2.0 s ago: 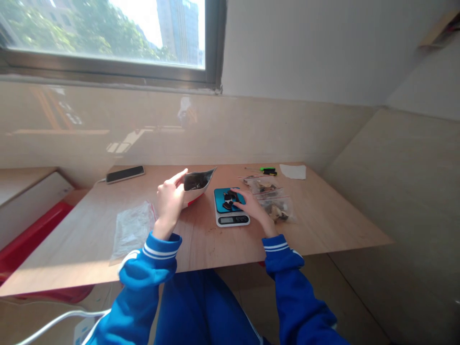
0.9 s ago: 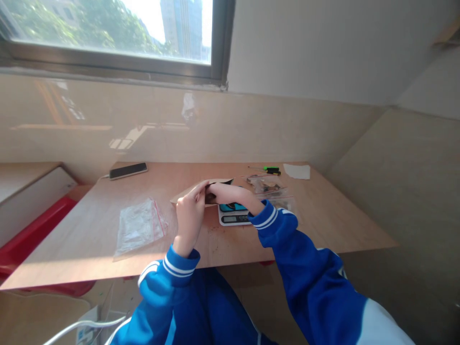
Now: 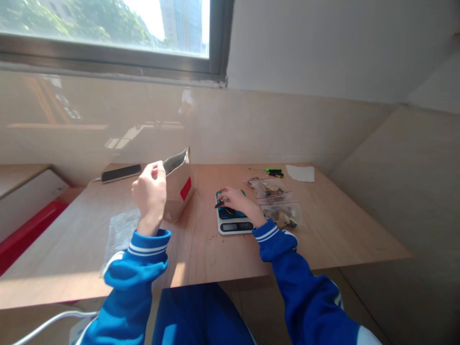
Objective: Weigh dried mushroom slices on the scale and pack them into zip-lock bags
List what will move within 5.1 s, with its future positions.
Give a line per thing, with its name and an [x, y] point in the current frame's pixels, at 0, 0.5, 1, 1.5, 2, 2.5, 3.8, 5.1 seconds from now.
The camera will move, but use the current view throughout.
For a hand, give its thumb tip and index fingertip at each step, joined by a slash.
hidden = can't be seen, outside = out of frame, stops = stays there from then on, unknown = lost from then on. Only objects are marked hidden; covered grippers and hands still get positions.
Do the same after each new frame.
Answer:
pale round mushroom slice: [226, 188] [226, 198] [239, 183] [222, 197] stops
tan mushroom slice: hidden hidden [207, 218] [207, 218] [208, 223] [209, 234] [247, 209] [247, 209]
left hand: [161, 165]/[160, 164] [160, 172]/[152, 166] [159, 180]/[148, 173] [158, 182]/[153, 178] stops
right hand: [219, 204]/[216, 202] [223, 206]/[219, 200] [240, 183]/[241, 177] [218, 197]/[217, 191] [207, 218]/[207, 215] [206, 238]/[209, 228] [274, 268]/[266, 264] [212, 262]/[205, 248]

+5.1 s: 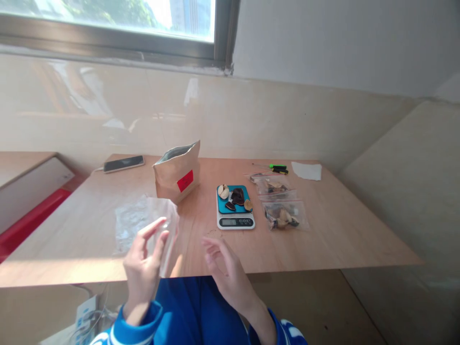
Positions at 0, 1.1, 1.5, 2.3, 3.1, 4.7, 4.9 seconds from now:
clear zip-lock bag: hidden [181, 213] [200, 217] [203, 210] [195, 212] [207, 223] [222, 222]
pale round mushroom slice: [223, 192] [223, 192] [223, 192] [223, 192] [223, 192] [201, 214] [217, 220]
bunch of dark mushroom slices: [236, 199] [234, 199] [236, 197] [205, 201] [195, 214] [205, 236] [223, 235]
right hand: [209, 256]/[203, 242] [226, 203]/[233, 188] [237, 196]/[233, 192] [207, 202]/[198, 199] [219, 261]/[215, 250] [211, 228]/[226, 200] [229, 222]/[245, 196]

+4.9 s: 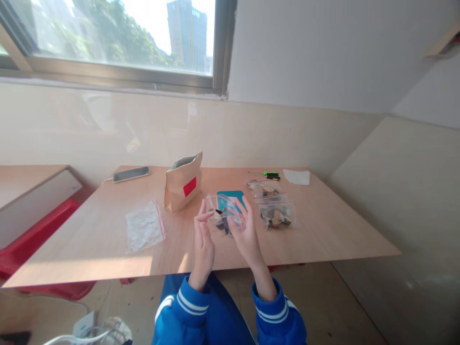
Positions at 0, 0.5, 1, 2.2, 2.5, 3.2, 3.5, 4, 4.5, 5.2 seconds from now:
clear zip-lock bag: [224, 216] [228, 227] [222, 226] [234, 230] [229, 231] [230, 236] [229, 245] [235, 247] [228, 255] [236, 259]
pale round mushroom slice: [218, 219] [219, 232] [215, 231] [222, 229] [222, 229] [222, 235] [221, 242] [227, 243] [220, 249] [225, 252]
bunch of dark mushroom slices: [224, 226] [234, 234] [230, 232] [239, 240] [236, 240] [237, 243] [236, 253] [241, 256] [236, 263] [245, 269]
left hand: [203, 220]/[210, 213] [211, 218]/[211, 221] [196, 213]/[198, 221] [201, 208]/[201, 209] [201, 210]/[202, 213] [201, 220]/[200, 222] [197, 227]/[196, 231] [207, 236]/[207, 236] [199, 242]/[198, 243] [203, 244]/[202, 243]
right hand: [229, 217]/[241, 196] [247, 219]/[252, 196] [244, 216]/[241, 212] [264, 206]/[257, 211] [258, 216]/[253, 214] [266, 224]/[256, 224] [266, 229]/[259, 230] [268, 232]/[261, 231] [258, 238]/[254, 238] [275, 242]/[264, 235]

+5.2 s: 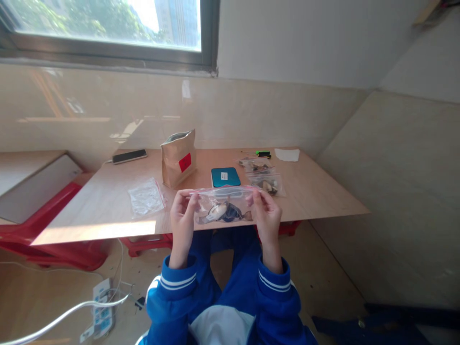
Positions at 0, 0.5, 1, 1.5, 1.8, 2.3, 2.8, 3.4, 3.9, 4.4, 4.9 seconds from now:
clear zip-lock bag: [224, 206] [230, 212] [230, 200] [226, 208] [228, 210] [223, 209] [224, 209] [224, 201] [222, 198] [221, 198] [219, 194]
pale round mushroom slice: [218, 211] [221, 217] [221, 204] [222, 211] [223, 212] [218, 211] [218, 210] [217, 202] [216, 200] [215, 201] [212, 198]
bunch of dark mushroom slices: [231, 213] [236, 220] [236, 206] [233, 212] [235, 214] [230, 213] [230, 211] [230, 204] [229, 202] [229, 202] [225, 199]
left hand: [196, 195]/[196, 196] [204, 197]/[203, 201] [203, 187]/[203, 190] [209, 196]/[209, 200] [211, 197]/[211, 201] [205, 197]/[206, 198] [211, 199]/[210, 200] [212, 193]/[212, 193] [213, 187]/[212, 189] [208, 187]/[209, 190] [206, 182]/[206, 185]
right hand: [256, 192]/[248, 190] [260, 201]/[255, 201] [258, 191]/[254, 194] [247, 197]/[244, 203] [249, 198]/[247, 202] [243, 199]/[239, 198] [239, 197]/[238, 200] [233, 192]/[232, 195] [233, 189]/[232, 192] [234, 187]/[232, 189] [232, 184]/[232, 188]

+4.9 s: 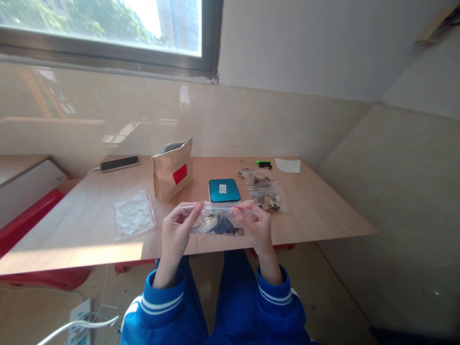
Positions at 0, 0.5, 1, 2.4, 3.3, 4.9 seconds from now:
brown paper pouch with red label: [173, 170] [173, 170] [173, 170] [173, 170] hidden [190, 190]
clear zip-lock bag: [217, 219] [217, 203] [217, 204] [205, 210] [270, 208] [267, 198]
pale round mushroom slice: [208, 224] [210, 207] [214, 208] [199, 214] [269, 210] [262, 198]
bunch of dark mushroom slices: [224, 226] [224, 207] [226, 207] [211, 219] hidden [272, 202]
left hand: [202, 206]/[202, 208] [211, 195]/[211, 194] [212, 194]/[210, 194] [190, 192]/[195, 199] unknown
right hand: [233, 208]/[232, 211] [223, 194]/[220, 196] [227, 187]/[223, 191] [219, 204]/[219, 209] [269, 209]/[272, 198] unknown

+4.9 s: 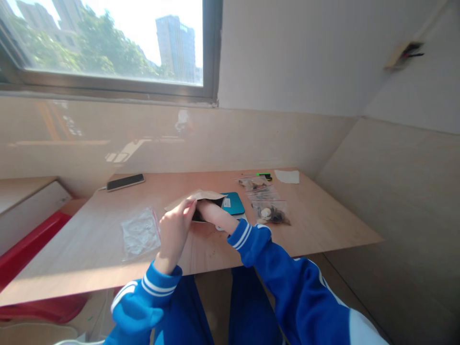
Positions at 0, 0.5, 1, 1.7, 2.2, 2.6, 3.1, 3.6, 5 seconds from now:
brown paper pouch with red label: [196, 205] [194, 199] [193, 193] [195, 194] [195, 196] [198, 197] [196, 200] [199, 204] [196, 196]
handful of brown and cream mushroom slices: hidden [201, 200] [230, 193] [231, 202] stops
left hand: [196, 205]/[195, 204] [192, 190]/[191, 193] [186, 183]/[185, 185] [187, 186]/[186, 188] [187, 188]/[187, 189] [190, 191]/[190, 193] [196, 203]/[196, 203] stops

